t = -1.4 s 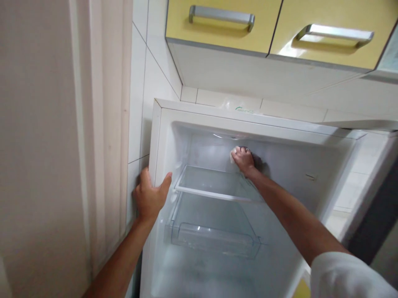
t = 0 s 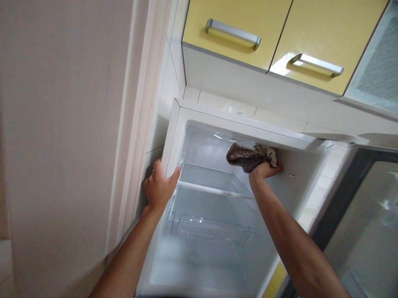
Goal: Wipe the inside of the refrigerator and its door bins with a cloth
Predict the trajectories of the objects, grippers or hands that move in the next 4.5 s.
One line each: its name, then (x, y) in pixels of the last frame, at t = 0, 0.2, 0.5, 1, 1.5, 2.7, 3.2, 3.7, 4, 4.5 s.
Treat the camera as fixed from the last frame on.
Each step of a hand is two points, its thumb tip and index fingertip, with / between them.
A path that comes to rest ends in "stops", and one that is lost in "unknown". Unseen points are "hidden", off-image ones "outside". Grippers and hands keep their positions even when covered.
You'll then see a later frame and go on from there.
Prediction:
beige and gray cleaning cloth: hidden (251, 155) (245, 153) (216, 149) (194, 143) (261, 207) (261, 247) (247, 277) outside outside
left hand: (176, 169)/(161, 162) (176, 169)/(161, 162) (175, 169)/(159, 163) (174, 169)/(159, 162) (173, 169)/(159, 163) (174, 169)/(156, 160) (175, 256)/(166, 244) outside outside outside

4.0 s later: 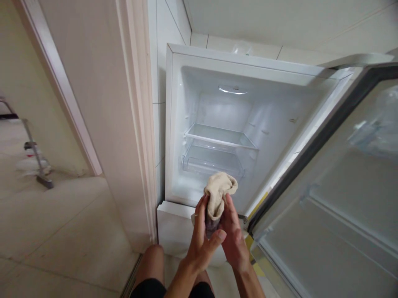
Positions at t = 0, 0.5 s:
beige and gray cleaning cloth: (217, 197) (190, 232)
left hand: (223, 231)/(209, 197) (192, 243)/(186, 226)
right hand: (239, 230)/(226, 197) outside/(228, 253)

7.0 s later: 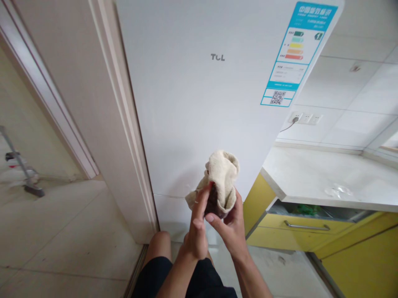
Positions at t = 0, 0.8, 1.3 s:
beige and gray cleaning cloth: (218, 184) (299, 165) (283, 173)
left hand: (198, 224)/(210, 189) (185, 200)/(185, 196) (187, 205)/(183, 204)
right hand: (208, 214)/(226, 186) (299, 168)/(312, 163) (287, 179)/(282, 172)

